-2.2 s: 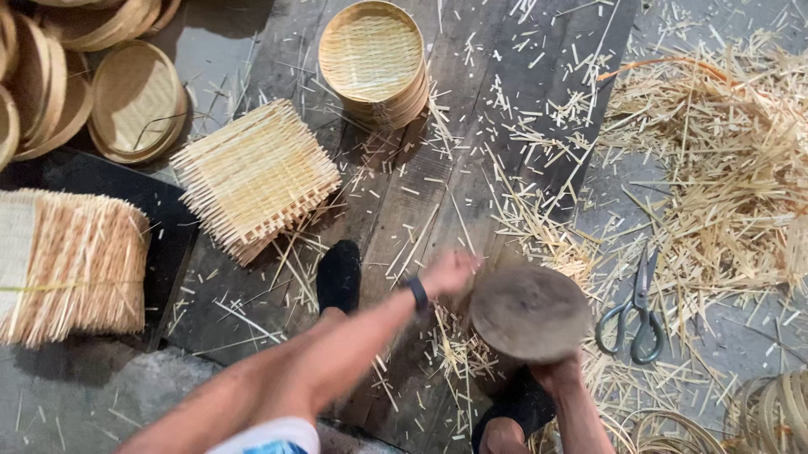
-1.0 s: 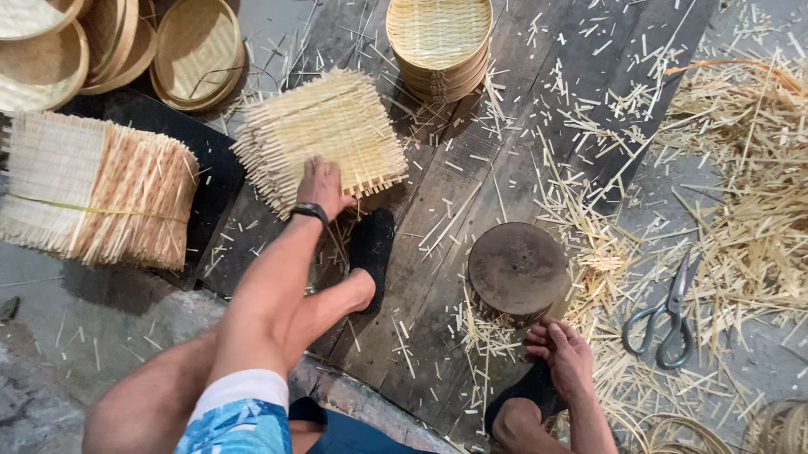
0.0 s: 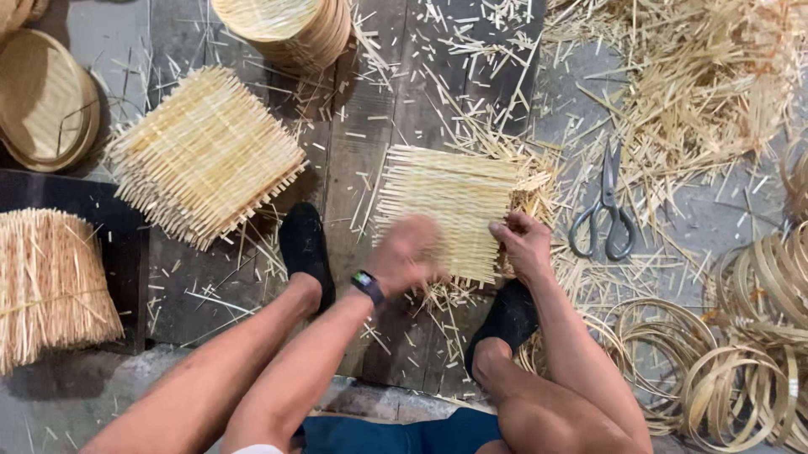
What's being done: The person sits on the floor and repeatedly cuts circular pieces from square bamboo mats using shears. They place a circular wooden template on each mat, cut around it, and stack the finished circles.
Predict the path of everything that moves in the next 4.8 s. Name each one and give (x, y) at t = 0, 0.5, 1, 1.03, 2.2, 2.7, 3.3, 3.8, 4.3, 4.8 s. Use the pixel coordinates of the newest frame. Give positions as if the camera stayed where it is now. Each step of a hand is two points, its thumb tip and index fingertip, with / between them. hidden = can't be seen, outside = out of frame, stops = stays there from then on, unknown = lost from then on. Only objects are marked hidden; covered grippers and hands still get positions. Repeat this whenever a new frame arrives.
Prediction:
thin bamboo hoop: hidden hidden hidden hidden (632, 173) (599, 169) (508, 238) (464, 205) (441, 206) (446, 213)
left hand: (436, 273)/(432, 234) (395, 219)/(392, 211) (354, 187)/(340, 176) (355, 187)/(341, 176) (338, 178)/(331, 170) (361, 187)/(354, 173) (453, 169)/(447, 198) (385, 155)/(382, 188) (382, 172)/(392, 177) (401, 205)/(396, 193)
right hand: (493, 227)/(501, 220) (488, 228)/(499, 220) (601, 351)/(640, 345) (599, 356)/(638, 349) (786, 265)/outside (614, 205)/(609, 203) (587, 187)/(569, 207) (551, 178)/(550, 219) (506, 209)/(502, 198) (493, 213)/(502, 203)

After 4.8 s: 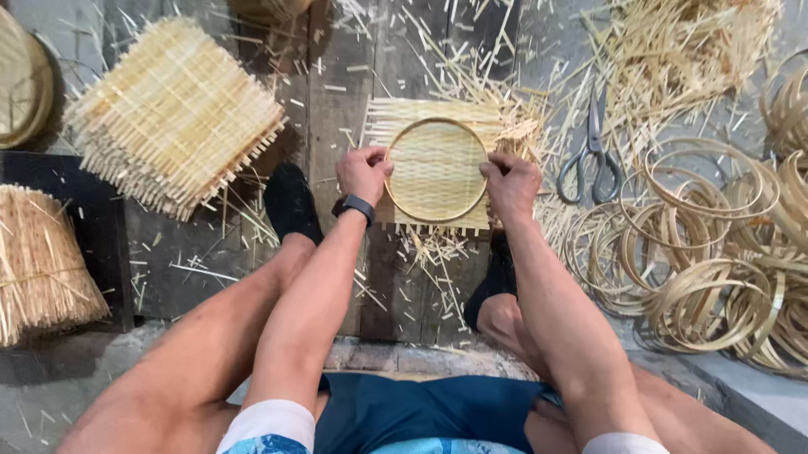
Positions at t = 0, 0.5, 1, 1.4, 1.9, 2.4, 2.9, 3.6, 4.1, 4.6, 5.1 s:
round wooden template: hidden hidden hidden hidden hidden hidden hidden hidden (446, 155) (430, 177) (442, 176)
woven bamboo mat: (433, 164) (433, 164) (433, 164) (436, 178) (446, 180) (446, 180) (438, 186) (433, 185) (449, 156) (430, 177) (442, 176)
thin bamboo hoop: (437, 170) (437, 174) (437, 172) (439, 184) (443, 189) (443, 188) (438, 189) (432, 186) (447, 157) (429, 179) (440, 178)
large metal shears: (592, 151) (592, 151) (592, 151) (592, 151) (592, 151) (592, 151) (592, 151) (592, 151) (592, 151) (577, 162) (558, 214)
left hand: (390, 165)/(385, 152) (390, 168)/(386, 163) (390, 172)/(385, 165) (411, 142)/(407, 137) (434, 141)/(435, 131) (436, 137)/(436, 134) (437, 128)/(426, 141) (434, 128)/(420, 142) (431, 176)/(430, 165) (454, 191)/(416, 145) (459, 204)/(444, 142)
right hand: (485, 165)/(494, 153) (485, 170)/(492, 163) (485, 168)/(493, 162) (423, 217)/(446, 152) (417, 219)/(413, 190) (428, 218)/(427, 188) (455, 134)/(457, 139) (472, 132)/(471, 146) (587, 185)/(584, 187) (559, 199)/(596, 177) (541, 218)/(562, 217)

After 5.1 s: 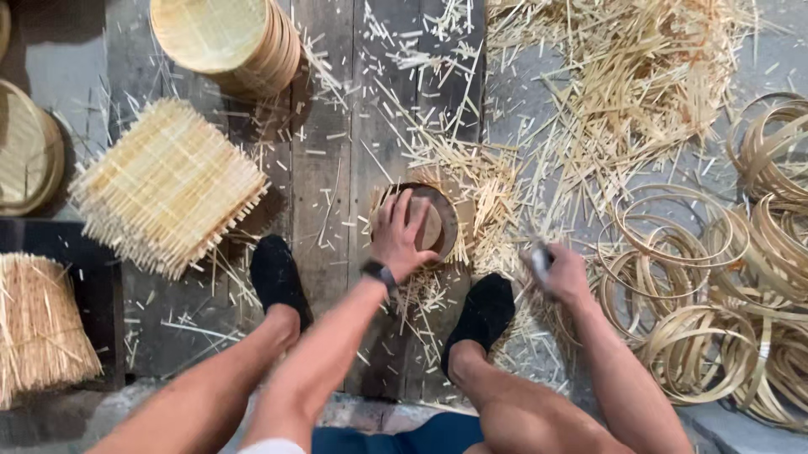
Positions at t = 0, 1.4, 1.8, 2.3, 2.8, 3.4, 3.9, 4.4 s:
large metal shears: (540, 256) (489, 229) (485, 221) (489, 225) (490, 223) (485, 220) (482, 221) (485, 230)
left hand: (438, 250)/(418, 193) (449, 261)/(429, 207) (449, 258)/(423, 206) (427, 275)/(442, 219) (426, 266)/(432, 212) (437, 260)/(421, 205) (436, 264)/(441, 214) (431, 267)/(438, 216)
right hand: (521, 261)/(544, 259) (493, 246)/(523, 230) (494, 235)/(518, 220) (505, 232)/(521, 223) (505, 230)/(525, 227) (496, 235)/(516, 211) (491, 232)/(513, 213) (496, 232)/(520, 230)

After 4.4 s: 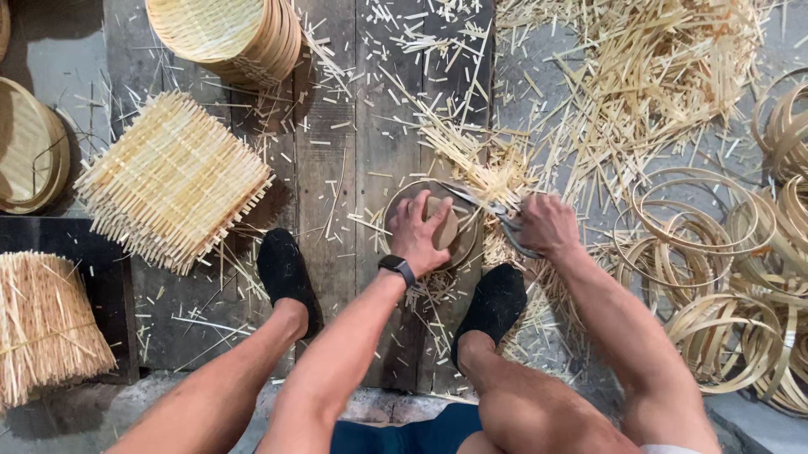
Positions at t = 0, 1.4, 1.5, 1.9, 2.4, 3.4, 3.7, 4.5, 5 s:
round wooden template: (431, 223) (445, 236) (444, 232) (444, 228) (444, 214) (497, 229) (542, 239) (534, 259) (527, 259)
woven bamboo mat: hidden hidden hidden hidden hidden (438, 204) (412, 207) outside outside
thin bamboo hoop: (431, 226) (446, 235) (445, 233) (445, 230) (445, 215) (438, 204) (412, 207) outside outside
large metal shears: (499, 213) (581, 191) stops
left hand: (443, 252)/(450, 200) (452, 184)/(447, 181) (411, 186)/(409, 181) (408, 217)/(398, 212) (430, 240)/(428, 242) (410, 172)/(417, 189) (399, 194)/(387, 187) (241, 50)/(249, 33) (249, 46)/(248, 27)
right hand: (510, 216)/(535, 213) (485, 222)/(492, 227) (485, 230)/(489, 235) (487, 235)/(489, 237) (478, 238)/(478, 241) (534, 231)/(506, 208) (588, 250)/(555, 214) (568, 263)/(550, 253) (559, 261)/(535, 248)

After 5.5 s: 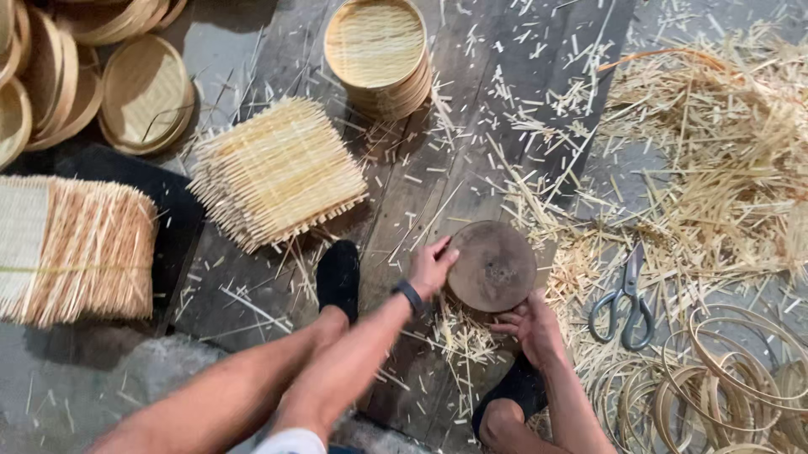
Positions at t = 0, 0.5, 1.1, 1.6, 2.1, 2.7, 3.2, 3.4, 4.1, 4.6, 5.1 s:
woven bamboo mat: (280, 169) (288, 156) (348, 185) (350, 171) (498, 263) (494, 257) stops
thin bamboo hoop: hidden hidden hidden hidden hidden hidden (762, 357) (622, 334) (530, 291) (500, 250) (488, 254)
left hand: (453, 251)/(447, 235) (321, 204)/(310, 190) (377, 239)/(354, 188) (352, 217)/(353, 177) (459, 312)/(486, 294) (449, 251)/(444, 238) (442, 217)/(423, 197) (516, 235)/(520, 246) (477, 227)/(461, 250) (453, 221)/(451, 220) (446, 236)/(445, 229)
right hand: (532, 292)/(509, 289) (536, 316)/(523, 314) (533, 315)/(521, 313) (539, 313)/(526, 311) (535, 283)/(538, 276) (584, 283)/(596, 279) (724, 373)/(725, 371) (661, 377)/(657, 368) (620, 260)/(634, 297) (559, 269)/(561, 261) (534, 266)/(543, 261)

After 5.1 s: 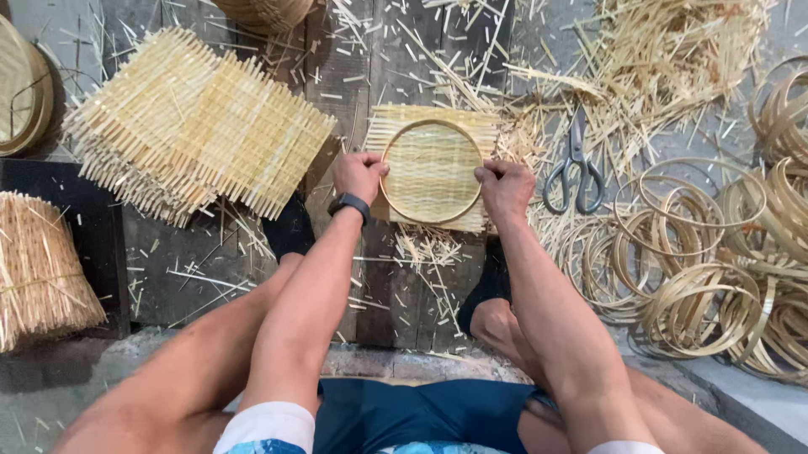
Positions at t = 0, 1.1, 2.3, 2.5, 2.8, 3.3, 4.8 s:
round wooden template: hidden hidden hidden hidden (439, 171) (424, 178) (439, 198)
large metal shears: (574, 164) (574, 164) (574, 164) (574, 164) (574, 164) (560, 187) (516, 193)
woven bamboo mat: (431, 166) (431, 166) (431, 185) (426, 181) (443, 175) (429, 173) (443, 195)
thin bamboo hoop: (432, 172) (428, 181) (431, 186) (426, 182) (442, 176) (428, 177) (443, 198)
left hand: (384, 166)/(381, 159) (382, 178)/(377, 171) (434, 131)/(426, 139) (437, 153)/(433, 135) (433, 202)/(436, 201) (454, 187)/(422, 137) (448, 223)/(461, 169)
right hand: (480, 170)/(487, 162) (472, 178)/(488, 176) (458, 139)/(456, 149) (536, 125)/(536, 124) (602, 205)/(605, 204) (547, 205)/(557, 197) (523, 199)/(540, 194)

